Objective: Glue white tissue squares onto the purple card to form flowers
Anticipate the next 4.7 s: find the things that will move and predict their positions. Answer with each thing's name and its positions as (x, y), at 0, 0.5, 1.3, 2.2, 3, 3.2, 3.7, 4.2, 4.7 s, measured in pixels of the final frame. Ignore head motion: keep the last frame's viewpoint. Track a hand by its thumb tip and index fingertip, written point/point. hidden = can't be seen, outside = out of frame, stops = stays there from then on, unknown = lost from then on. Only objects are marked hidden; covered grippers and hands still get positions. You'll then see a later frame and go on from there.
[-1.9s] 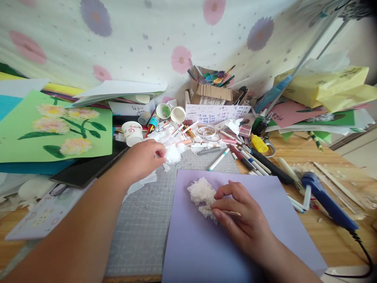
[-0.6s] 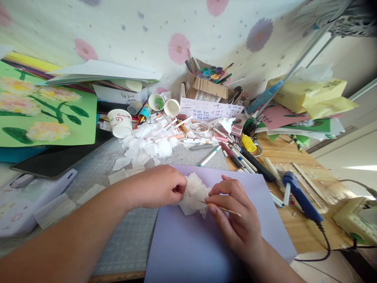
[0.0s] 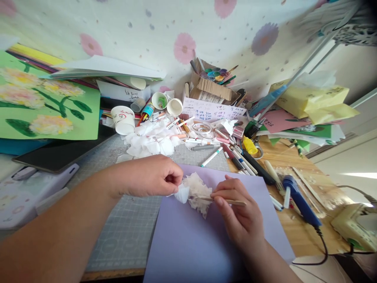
wooden craft stick: (219, 200) (232, 203) (217, 203) (215, 206) (223, 201) (225, 221) (208, 206) (217, 203) (210, 202)
white tissue square: (182, 193) (185, 187) (185, 187) (186, 190) (191, 197) (192, 195) (181, 194) (179, 192) (184, 190)
left hand: (174, 189)/(170, 194) (177, 186)/(174, 191) (178, 187)/(174, 191) (180, 188)/(177, 193) (184, 195)/(180, 199) (182, 193)/(181, 198) (178, 190)/(174, 194) (179, 188)/(173, 192) (181, 187)/(178, 194)
right hand: (218, 198)/(210, 200) (225, 199)/(217, 199) (212, 199)/(205, 204) (204, 202)/(196, 202) (217, 197)/(210, 199) (213, 211)/(204, 209) (200, 199)/(194, 202) (210, 200)/(202, 199) (202, 199)/(196, 202)

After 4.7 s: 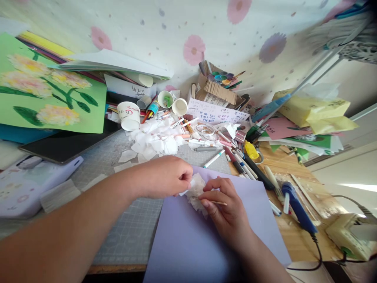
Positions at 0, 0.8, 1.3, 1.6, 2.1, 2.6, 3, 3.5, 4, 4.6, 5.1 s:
wooden craft stick: (213, 202) (225, 209) (207, 206) (215, 197) (246, 180) (245, 190) (238, 215) (215, 212) (240, 213) (238, 198) (238, 200)
white tissue square: (188, 189) (194, 195) (194, 186) (195, 185) hidden hidden hidden hidden hidden hidden hidden
left hand: (185, 186)/(182, 193) (184, 190)/(191, 197) (183, 186)/(188, 192) (181, 183)/(184, 188) (197, 190)/(198, 180) (200, 201)/(211, 183) (196, 202)/(208, 184) (188, 197)/(200, 183) (190, 190)/(197, 178) (207, 214)/(216, 206) (183, 137)/(173, 143)
right hand: (205, 199)/(199, 201) (214, 203)/(207, 200) (200, 198)/(195, 202) (207, 193)/(203, 199) (250, 172)/(239, 177) (253, 184)/(248, 197) (236, 215)/(232, 219) (225, 221)/(214, 222) (245, 213)/(237, 216) (245, 202)/(241, 204) (242, 203)/(237, 206)

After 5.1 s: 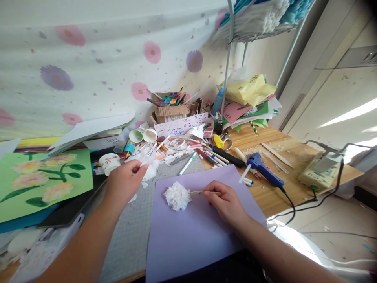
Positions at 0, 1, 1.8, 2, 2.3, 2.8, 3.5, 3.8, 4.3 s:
wooden craft stick: (203, 192) (201, 198) (186, 193) (193, 188) (178, 177) (177, 180) (175, 183) (175, 184) (182, 178)
left hand: (147, 165)/(144, 172) (175, 197)/(181, 189) (177, 205)/(181, 194) (177, 203)/(182, 193) (164, 189)/(169, 193) (166, 193)/(167, 197) (164, 197)/(169, 199) (167, 196)/(170, 199) (169, 196)/(169, 199)
right hand: (204, 193)/(205, 197) (201, 197)/(201, 201) (190, 194)/(190, 200) (193, 189)/(194, 191) (174, 172)/(180, 177) (166, 188)/(170, 191) (173, 179)/(178, 182) (172, 181)/(178, 184) (175, 181)/(181, 184)

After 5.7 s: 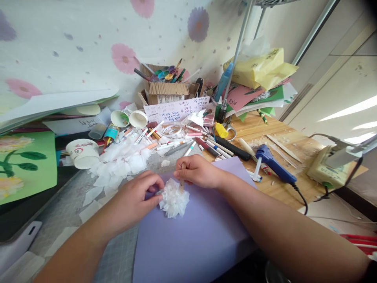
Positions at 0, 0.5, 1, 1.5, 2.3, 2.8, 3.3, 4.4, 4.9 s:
wooden craft stick: (182, 182) (182, 181) (177, 174) (177, 175) (181, 160) (181, 160) (218, 221) (205, 187) (205, 187)
blue hot glue gun: (274, 164) (274, 164) (274, 164) (274, 164) (274, 164) (274, 164) (274, 164) (274, 164) (273, 156)
left hand: (162, 194)/(162, 193) (164, 203)/(173, 194) (160, 190)/(169, 184) (161, 193)/(170, 186) (171, 231)/(173, 192) outside/(191, 269) (166, 272)/(181, 251) (165, 264)/(173, 244) unknown
right hand: (173, 175)/(182, 178) (172, 178)/(183, 177) (170, 164)/(179, 169) (168, 168)/(177, 170) (184, 144)/(187, 153) (185, 140)/(182, 144) (235, 267)/(217, 243) (242, 207)/(232, 202) (277, 166)/(274, 153)

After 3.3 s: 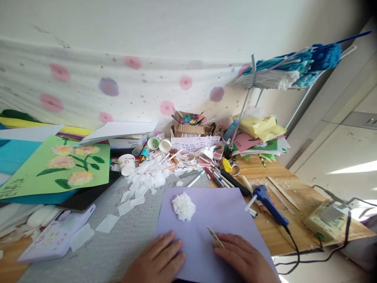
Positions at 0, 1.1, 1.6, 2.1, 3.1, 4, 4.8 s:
wooden craft stick: (216, 238) (208, 208) stops
blue hot glue gun: (270, 205) (270, 205) (270, 197) (218, 235) (208, 237) (200, 240) (202, 235)
left hand: (170, 270)/(183, 259) (171, 261)/(178, 248) unknown
right hand: (224, 280)/(212, 252) (235, 230)/(227, 223) (273, 207)/(272, 194) (210, 250)/(211, 248) (203, 244)/(209, 250) (202, 246)/(203, 251) (202, 242)/(204, 249)

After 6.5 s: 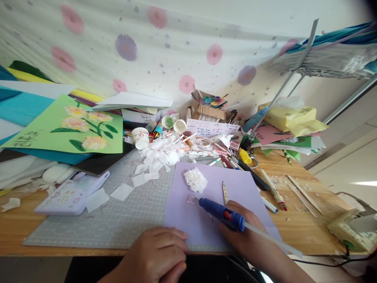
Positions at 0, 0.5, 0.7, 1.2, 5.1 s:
blue hot glue gun: (222, 214) (220, 221) (219, 222) (223, 219) (292, 198)
left hand: (182, 260)/(189, 268) (182, 261)/(190, 268) (182, 262)/(189, 268) (182, 261)/(190, 269) (108, 190)/(107, 185)
right hand: (224, 223)/(224, 229) (222, 226)/(224, 234) (222, 228)/(224, 236) (227, 225)/(227, 233) (231, 197)/(221, 186)

